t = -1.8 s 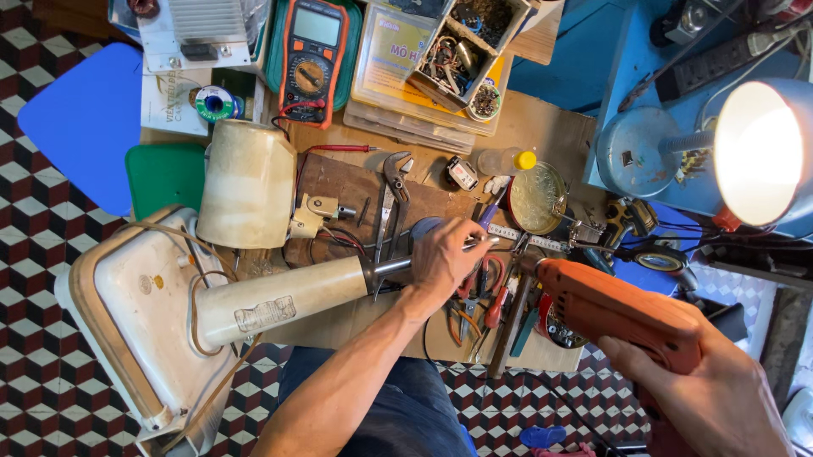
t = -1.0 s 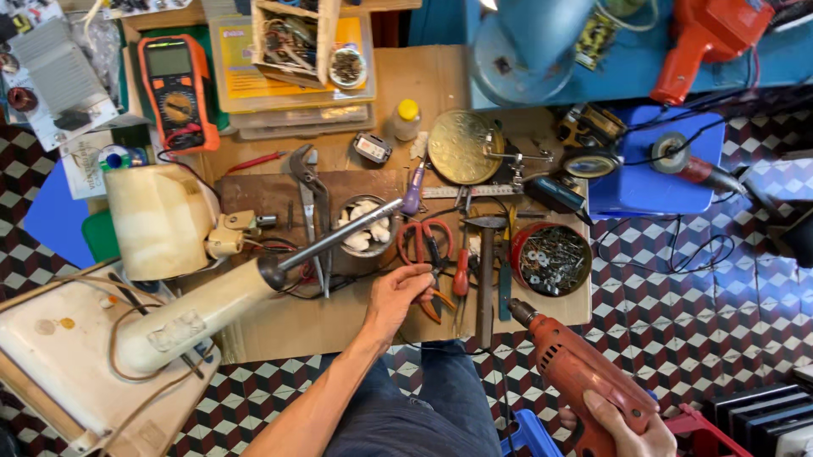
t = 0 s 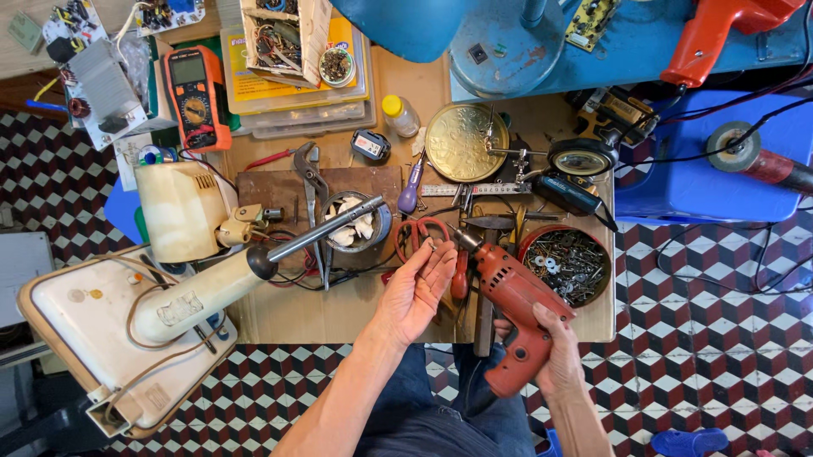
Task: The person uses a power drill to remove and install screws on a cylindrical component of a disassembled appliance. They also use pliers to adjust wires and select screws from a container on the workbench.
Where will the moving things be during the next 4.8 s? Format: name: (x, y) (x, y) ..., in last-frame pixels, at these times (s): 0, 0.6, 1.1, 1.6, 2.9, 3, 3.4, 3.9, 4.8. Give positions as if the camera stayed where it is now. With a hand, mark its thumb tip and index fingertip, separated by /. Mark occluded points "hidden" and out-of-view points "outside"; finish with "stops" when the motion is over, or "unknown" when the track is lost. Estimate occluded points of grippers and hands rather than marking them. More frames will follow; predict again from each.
red-orange power drill: (518, 305) (482, 277) (459, 262) stops
round red tin of screws: (565, 267) (565, 267) (565, 267) (551, 265) (437, 264) (425, 256) (384, 229) (356, 219) (312, 213)
cream desk lamp body with metal tube: (175, 311) (175, 311) (175, 311) (175, 311) (176, 317) (184, 306) (170, 285) (179, 283) (199, 274)
left hand: (420, 245)/(434, 244) (459, 239)/(462, 232) (542, 264)/(546, 256) (520, 279)/(525, 272) (314, 250)/(297, 235) (305, 244)/(290, 232) (290, 226)/(283, 217) (301, 210)/(290, 204) (253, 207)/(260, 204)
right hand: (538, 308)/(524, 294) (489, 282)/(495, 282) (578, 316)/(572, 308) (586, 290)/(589, 276) (464, 303)/(464, 281) (449, 298)/(450, 278) (406, 268)/(410, 250) (381, 251)/(382, 235) (343, 217)/(354, 211)

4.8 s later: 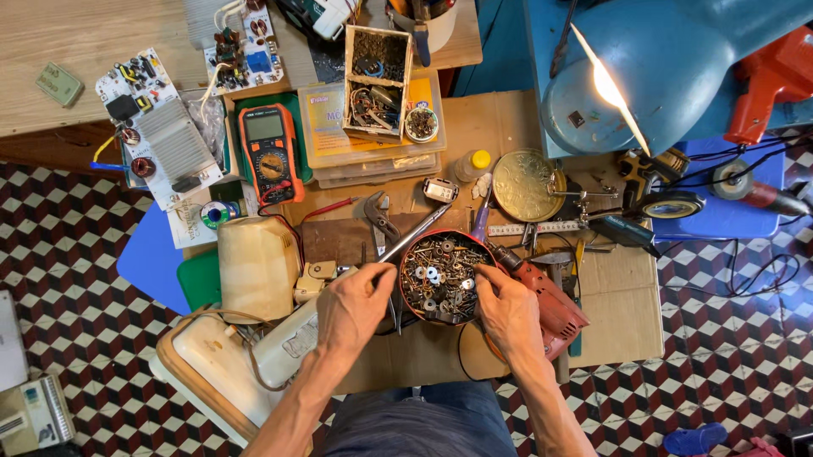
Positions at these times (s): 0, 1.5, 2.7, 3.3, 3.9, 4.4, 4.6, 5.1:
left hand: (390, 278)/(388, 273) (449, 273)/(441, 267) (454, 287)/(449, 255) (456, 288)/(446, 286) (471, 284)/(467, 273) (456, 273)/(453, 276) (445, 264)/(452, 275) (450, 267)/(457, 275)
right hand: (481, 279)/(479, 270) (478, 291)/(478, 277) (482, 302)/(475, 289) (477, 299)/(478, 285) (475, 304)/(479, 282) (472, 302)/(479, 277) (453, 316)/(456, 287) (467, 281)/(466, 269)

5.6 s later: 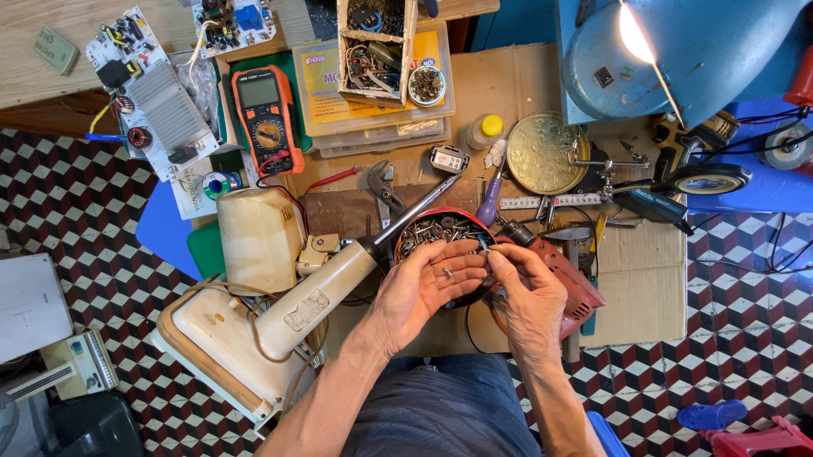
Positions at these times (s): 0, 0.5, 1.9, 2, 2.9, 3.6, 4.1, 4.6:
small metal screw: (448, 273) hidden (601, 160) (603, 158) (605, 143) (594, 145) hidden hidden
left hand: (438, 242)/(473, 247) (457, 251)/(479, 235) (581, 170)/(581, 148) (583, 165)/(588, 153) (581, 166)/(590, 147) (574, 162)/(585, 132) (443, 234)/(446, 226) (401, 248)/(403, 242)
right hand: (496, 259)/(494, 248) (507, 257)/(505, 242) (623, 176)/(613, 161) (622, 177)/(613, 160) (631, 168)/(623, 150) (621, 158)/(611, 140) (502, 238)/(492, 230) (480, 264)/(485, 247)

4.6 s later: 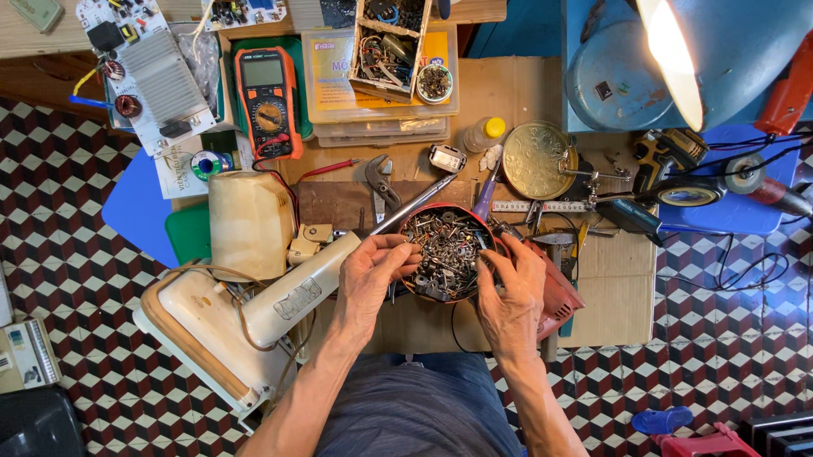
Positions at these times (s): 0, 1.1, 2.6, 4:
small metal screw: hidden hidden (611, 188) (570, 195)
left hand: (405, 246)/(405, 241) (420, 256)/(423, 250) (590, 194)/(595, 181) (557, 210)/(565, 188)
right hand: (480, 266)/(486, 249) (487, 254)/(491, 250) (637, 212)/(627, 190) (588, 213)/(595, 197)

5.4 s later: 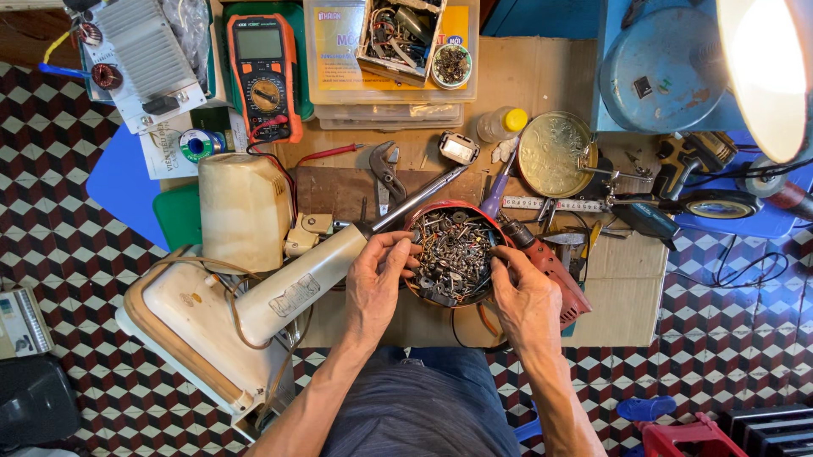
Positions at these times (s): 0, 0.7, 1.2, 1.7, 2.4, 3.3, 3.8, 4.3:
left hand: (404, 243)/(412, 239) (400, 245)/(411, 242) (407, 246)/(412, 244) (406, 245)/(412, 245) (409, 247)/(412, 247) (489, 241)/(493, 237) (506, 230)/(505, 215) (548, 246)/(548, 232)
right hand: (495, 260)/(497, 249) (448, 256)/(458, 237) (471, 266)/(481, 253) (463, 260)/(472, 249) (436, 246)/(438, 233) (527, 255)/(507, 250) (544, 256)/(533, 253) (608, 292)/(593, 273)

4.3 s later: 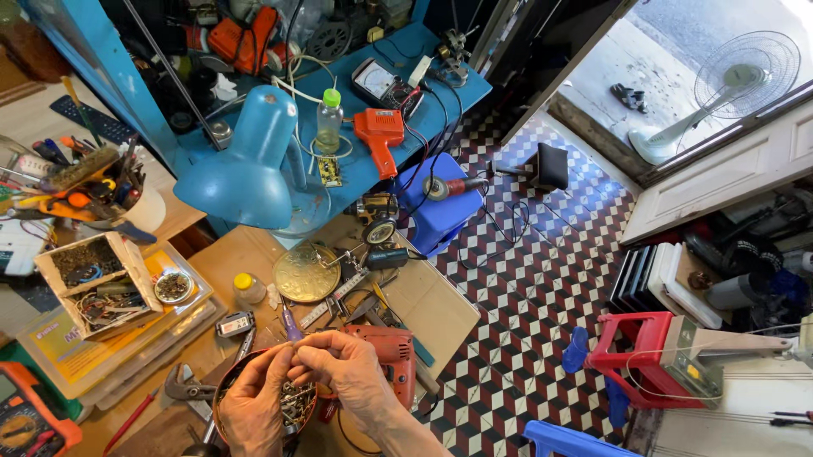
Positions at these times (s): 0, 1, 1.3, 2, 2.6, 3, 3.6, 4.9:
small metal screw: hidden (290, 334) (275, 327) (267, 328) (258, 319) (242, 312) (230, 326) hidden
left hand: (283, 351)/(284, 342) (284, 362)/(270, 353) (268, 354)/(263, 338) (262, 353)/(257, 338) (253, 339)/(245, 329) (234, 334)/(224, 323) (221, 350)/(208, 331) (252, 402)/(249, 386)
right hand: (308, 347)/(300, 344) (311, 336)/(314, 317) (295, 332)/(305, 307) (287, 332)/(296, 305) (279, 316)/(286, 294) (262, 313)/(270, 290) (250, 324)/(259, 299) (307, 357)/(290, 357)

